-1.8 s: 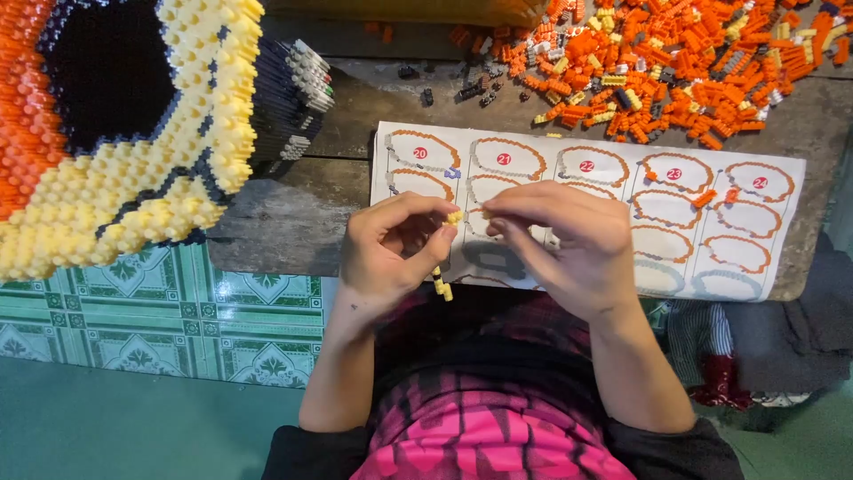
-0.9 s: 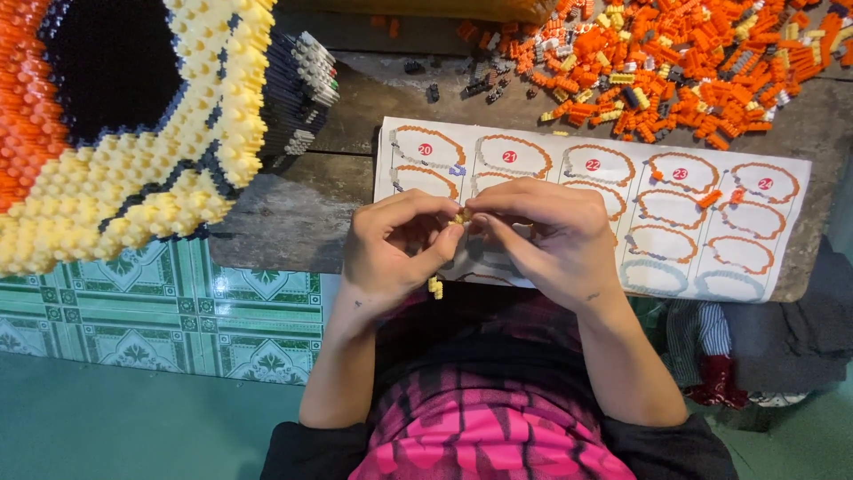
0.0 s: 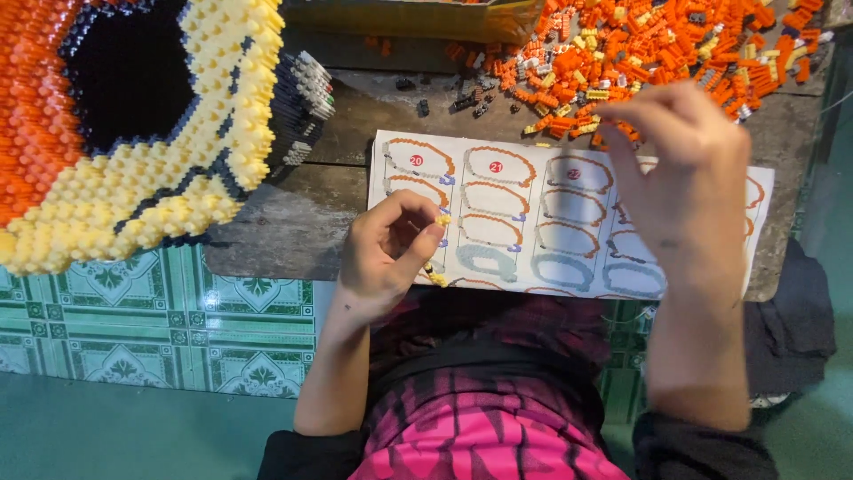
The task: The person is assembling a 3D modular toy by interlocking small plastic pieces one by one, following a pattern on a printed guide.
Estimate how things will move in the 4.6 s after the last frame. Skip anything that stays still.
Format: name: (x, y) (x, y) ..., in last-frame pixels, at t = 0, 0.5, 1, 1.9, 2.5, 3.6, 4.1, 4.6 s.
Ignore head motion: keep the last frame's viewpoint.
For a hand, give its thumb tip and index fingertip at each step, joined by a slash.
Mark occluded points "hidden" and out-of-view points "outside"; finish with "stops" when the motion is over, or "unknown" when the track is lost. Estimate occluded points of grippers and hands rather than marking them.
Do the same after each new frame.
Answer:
small yellow brick: hidden hidden hidden hidden (592, 181) (444, 215) stops
left hand: (441, 227)/(436, 229) (431, 229)/(427, 228) (432, 225)/(426, 221) (436, 224)/(427, 218) (435, 225)/(426, 219) (440, 228)/(442, 212) stops
right hand: (599, 122)/(602, 107) (584, 82)/(589, 76) (602, 73)/(591, 75) (750, 89)/(730, 82) (599, 180)/(604, 173) (455, 214)/(452, 209) stops

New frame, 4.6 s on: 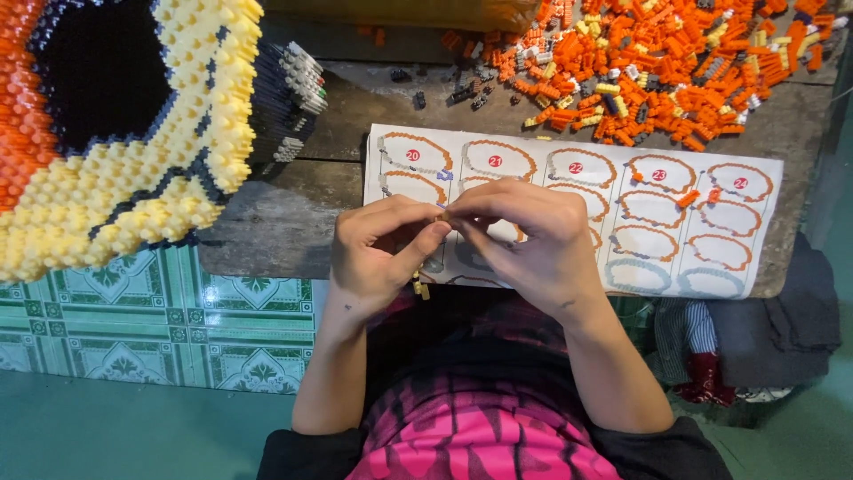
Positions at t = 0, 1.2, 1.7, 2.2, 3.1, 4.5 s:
small yellow brick: (444, 213) (448, 205) (450, 204) (456, 206) stops
left hand: (445, 226)/(445, 215) (445, 225)/(446, 208) (453, 253)/(439, 212) (454, 246)/(443, 215) (450, 262)/(436, 231) (457, 251)/(449, 214)
right hand: (452, 219)/(452, 215) (580, 99)/(571, 90) (591, 99)/(575, 90) (581, 101)/(574, 88) (621, 98)/(589, 104) (513, 228)/(475, 216)

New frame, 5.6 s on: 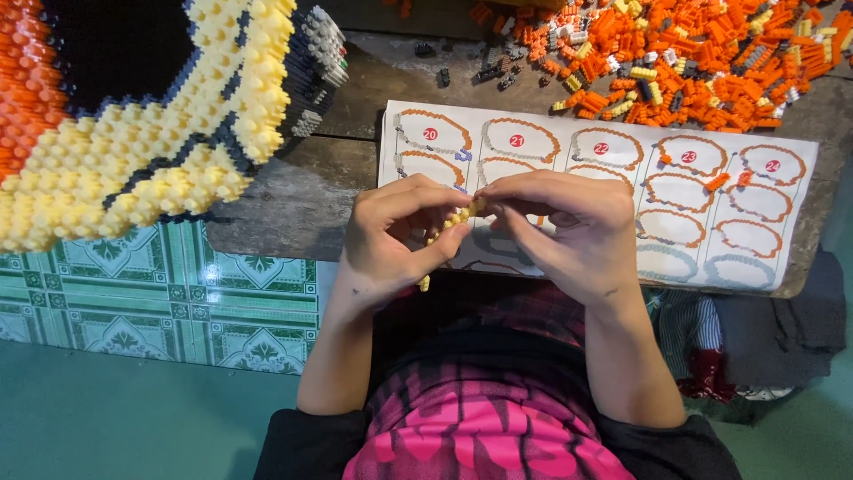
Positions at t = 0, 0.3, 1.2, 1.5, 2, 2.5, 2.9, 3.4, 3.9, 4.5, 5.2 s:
yellow interlocked brick strip: (441, 228) (441, 229) (437, 227) (438, 228) (437, 228) (486, 231) (506, 232) (491, 214) (501, 224) (504, 228) (503, 233)
small yellow brick: (476, 205) (475, 205) (473, 206) (474, 206) (471, 204) (518, 194) (510, 178) (488, 157) (492, 165) (500, 169) (497, 177)
left hand: (469, 226)/(469, 206) (466, 224)/(468, 206) (465, 219)/(465, 209) (464, 218)/(465, 209) (463, 218)/(463, 207) (485, 238)/(485, 223) (500, 258)/(503, 212) (488, 247)/(485, 207) (491, 219)/(500, 207) (492, 218)/(496, 214) (487, 207)/(491, 206)
right hand: (493, 202)/(486, 195) (491, 206)/(487, 194) (489, 209)/(485, 199) (490, 211)/(487, 199) (485, 209)/(484, 198) (531, 197)/(529, 186) (533, 180)/(520, 169) (518, 242)/(523, 219) (510, 261)/(509, 236) (512, 269)/(510, 242) (513, 271)/(510, 247)

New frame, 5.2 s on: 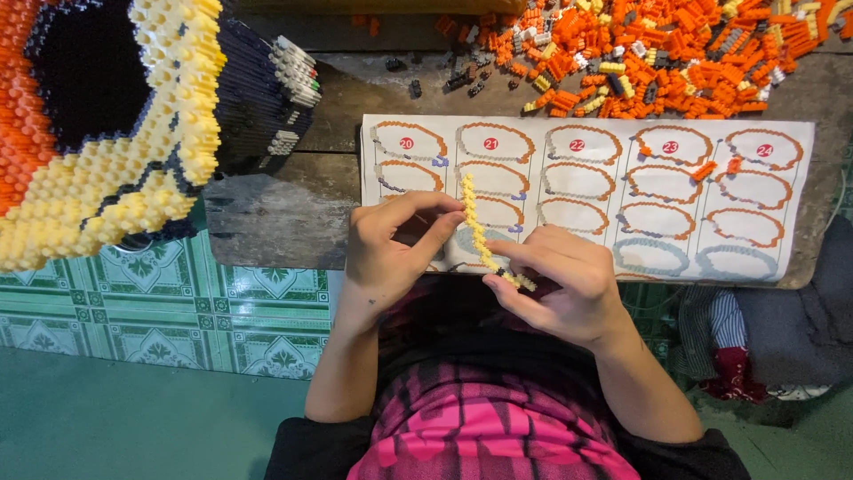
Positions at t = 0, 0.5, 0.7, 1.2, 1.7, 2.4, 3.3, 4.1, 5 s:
left hand: (460, 209)/(462, 208) (457, 209)/(460, 208) (457, 208)/(458, 206) (456, 207)/(456, 207) (457, 209)/(457, 209) (461, 214)/(462, 208) (461, 215)/(463, 214) (470, 224)/(468, 213) (461, 214)/(464, 211)

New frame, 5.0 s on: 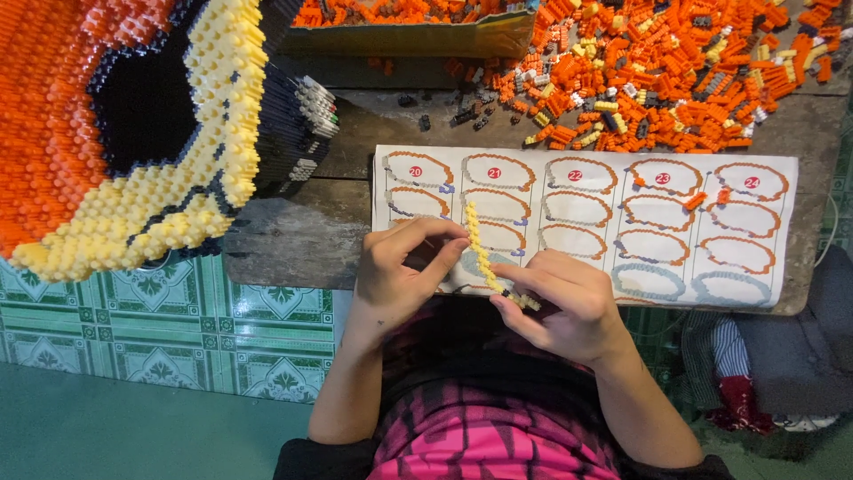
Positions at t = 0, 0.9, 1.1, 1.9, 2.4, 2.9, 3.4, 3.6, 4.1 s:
small yellow brick: (469, 207) (470, 209) (471, 208) (469, 212) (469, 213) (466, 216) (464, 221) stops
left hand: (464, 238)/(468, 236) (464, 236)/(467, 235) (465, 235)/(467, 236) (462, 231)/(464, 232) (460, 231)/(462, 232) (459, 229)/(459, 230) (453, 229)/(454, 227) stops

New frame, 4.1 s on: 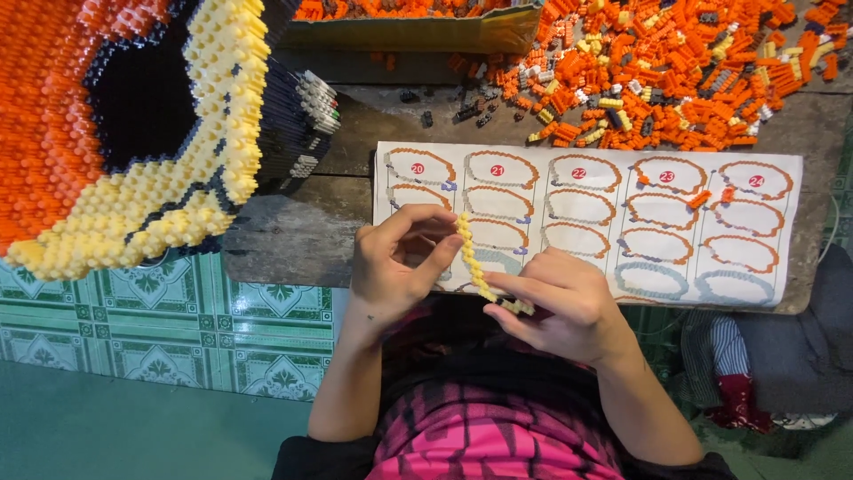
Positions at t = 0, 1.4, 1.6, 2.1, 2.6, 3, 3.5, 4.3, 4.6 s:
yellow interlocked brick strip: (473, 265) (446, 257) (443, 262) (429, 268) (429, 263) (429, 263) (426, 259) stops
long yellow brick: (610, 103) (618, 104) (582, 143) (475, 224) (455, 232) stops
right hand: (490, 298)/(485, 278) (612, 104)/(619, 103) (577, 154)/(574, 144) (487, 227)/(482, 219) (474, 231)/(470, 229) (474, 228)/(468, 227) (470, 232)/(464, 230) (471, 236)/(457, 221) (554, 128)/(554, 123)

